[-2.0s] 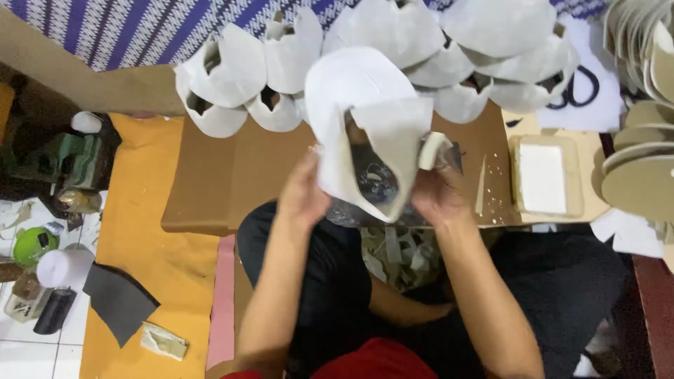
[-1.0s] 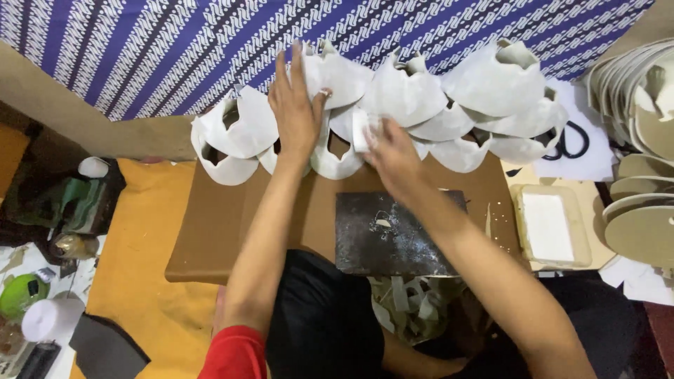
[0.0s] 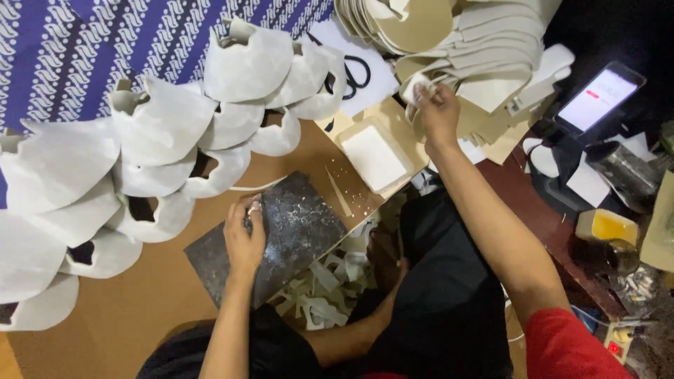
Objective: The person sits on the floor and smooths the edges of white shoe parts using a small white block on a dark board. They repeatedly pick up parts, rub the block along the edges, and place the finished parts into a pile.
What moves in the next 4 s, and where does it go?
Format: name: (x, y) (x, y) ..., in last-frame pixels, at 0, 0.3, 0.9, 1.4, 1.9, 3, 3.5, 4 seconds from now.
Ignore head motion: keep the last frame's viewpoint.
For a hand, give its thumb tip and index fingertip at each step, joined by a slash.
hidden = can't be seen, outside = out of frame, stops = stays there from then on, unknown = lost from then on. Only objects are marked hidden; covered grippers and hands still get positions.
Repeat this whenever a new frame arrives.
white shoe upper with cream heel lining: (405, 19) (405, 19) outside (261, 134) (247, 226) (245, 226) (252, 227) (251, 228)
small white folded pad: (417, 88) (372, 58) outside (332, 125) (296, 234) (291, 214) (288, 217) (286, 242)
left hand: (257, 205)/(257, 200) (255, 214)/(254, 204) (246, 208)/(249, 202) (232, 197)/(220, 163) (248, 248)/(239, 209) (241, 225)/(238, 215) (243, 225)/(244, 221) (251, 236)/(247, 229)
right hand: (419, 85)/(421, 85) (369, 58)/(380, 56) outside (346, 125)/(341, 118) (306, 241)/(286, 225) (298, 213)/(285, 210) (293, 216)/(279, 210) (293, 239)/(287, 235)

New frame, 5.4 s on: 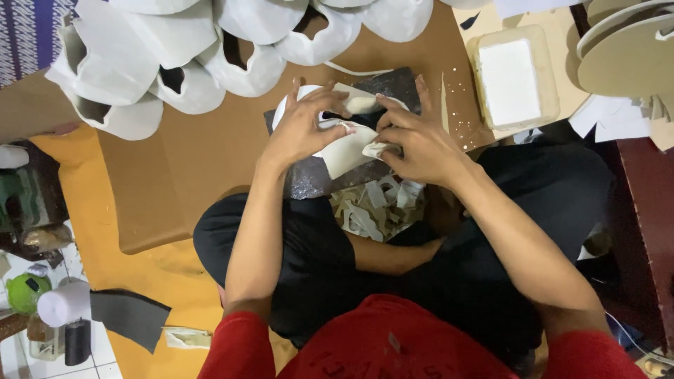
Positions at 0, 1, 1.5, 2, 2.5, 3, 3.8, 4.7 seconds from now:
white shoe upper with cream heel lining: (345, 132) (326, 161) (350, 118) (354, 122) (360, 119) (349, 116) (357, 125) (356, 120)
small white folded pad: (376, 151) (375, 181) (367, 166) (389, 178) (397, 174) (423, 111) (436, 99) (511, 65)
left hand: (350, 135)/(349, 120) (344, 123)/(346, 85) (343, 108)/(337, 76) (363, 132)/(355, 98) (353, 102)/(353, 92) (425, 140)/(408, 102) (364, 117)/(358, 95) (375, 163)/(376, 118)
right hand: (382, 150)/(382, 143) (377, 186)/(373, 175) (367, 168)/(373, 168) (390, 180)/(394, 166) (395, 177)/(401, 165) (423, 108)/(433, 104) (448, 103)/(449, 102) (514, 68)/(519, 63)

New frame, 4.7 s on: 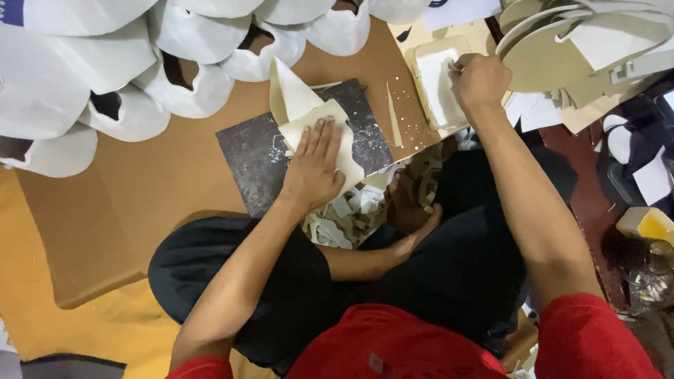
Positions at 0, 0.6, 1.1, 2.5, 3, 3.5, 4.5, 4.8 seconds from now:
small white folded pad: (454, 69) (446, 107) (352, 113) (353, 110) (365, 131) (350, 179) (368, 136) (338, 144)
left hand: (339, 170)/(335, 125) (359, 164)/(352, 127) (336, 181)/(303, 138) (329, 188)/(306, 153) stops
right hand: (457, 72)/(461, 68) (450, 118)/(454, 113) (359, 115)/(360, 110) (355, 116)/(357, 110) (366, 138)/(371, 133) (351, 185)/(355, 178) (368, 141)/(372, 139) (338, 145)/(343, 140)

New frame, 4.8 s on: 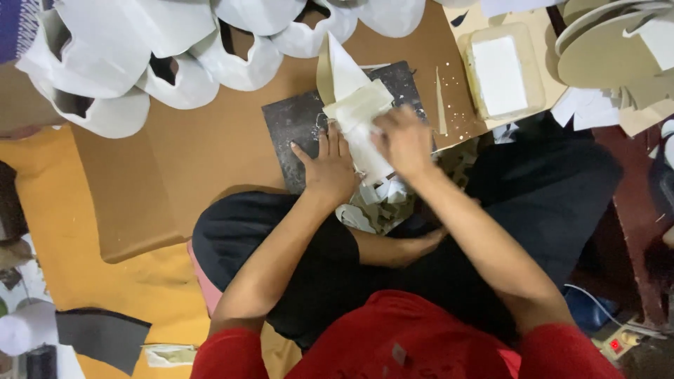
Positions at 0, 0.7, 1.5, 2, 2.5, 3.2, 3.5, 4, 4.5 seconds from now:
small white folded pad: (371, 131) (326, 107) (370, 95) (353, 149) (360, 186) (396, 147) (373, 144) (393, 99) (394, 75)
left hand: (358, 175)/(339, 136) (351, 173)/(340, 147) (313, 136)/(339, 116) (330, 124)/(336, 120) (355, 154)/(340, 109) (355, 174)/(337, 108) (356, 173)/(335, 109) (358, 173)/(331, 109) (357, 177)/(330, 115)
right hand: (371, 131)/(376, 126) (327, 103)/(336, 104) (377, 102)/(375, 88) (352, 157)/(354, 148) (361, 192)/(363, 186) (393, 149)/(397, 146) (366, 147)/(372, 139) (391, 104)/(394, 99) (394, 81)/(402, 71)

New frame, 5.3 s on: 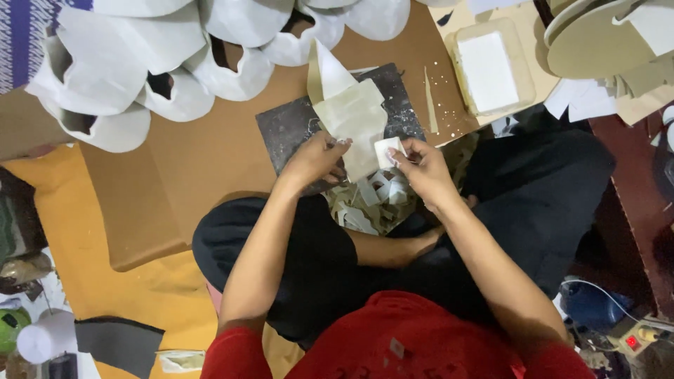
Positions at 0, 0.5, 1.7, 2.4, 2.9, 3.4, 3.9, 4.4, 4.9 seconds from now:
white shoe upper with cream heel lining: (350, 114) (353, 117) (345, 100) (353, 91) (351, 103) (360, 97) (348, 128) (367, 158) (359, 144)
small white folded pad: (389, 152) (378, 135) (399, 134) (362, 130) (389, 85) (356, 136) (403, 168) (378, 129) (375, 143)
left hand: (351, 145)/(339, 148) (350, 107)/(335, 105) (325, 109)/(344, 87) (308, 95)/(334, 78) (309, 98)/(340, 83) (296, 97)/(343, 83) (292, 103)/(331, 88) (319, 98)/(351, 114) (352, 97)/(344, 98)
right hand: (390, 154)/(393, 157) (378, 134)/(385, 130) (395, 141)/(403, 129) (369, 135)/(369, 137) (405, 90)/(393, 77) (360, 135)/(364, 144) (414, 166)/(405, 156) (382, 132)/(382, 121) (377, 143)/(378, 137)

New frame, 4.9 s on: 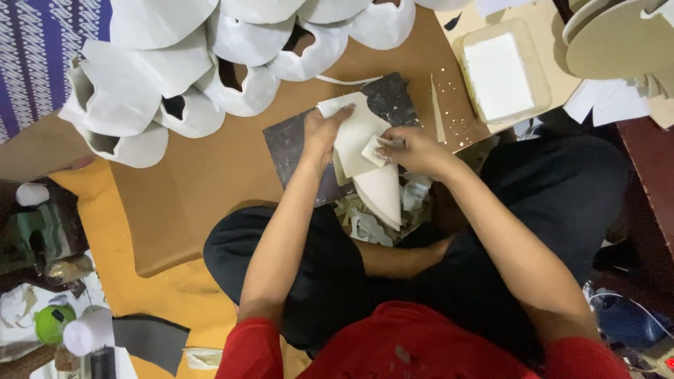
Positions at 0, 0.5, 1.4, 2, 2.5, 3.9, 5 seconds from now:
white shoe upper with cream heel lining: (360, 153) (361, 152) (373, 150) (376, 143) (369, 142) (374, 146) (372, 153)
small white folded pad: (376, 151) (372, 154) (494, 72) (502, 101) (354, 138) (397, 140) (369, 97)
left hand: (352, 107)/(344, 107) (345, 137)/(337, 111) (374, 168)/(343, 117) (352, 165)/(341, 121) (350, 172)/(332, 121) (355, 174)/(331, 117) (357, 181)/(329, 120)
right hand: (378, 151)/(379, 144) (376, 158)/(373, 147) (500, 76)/(507, 72) (507, 111)/(516, 101) (356, 142)/(360, 139) (397, 144)/(404, 140) (373, 103)/(377, 95)

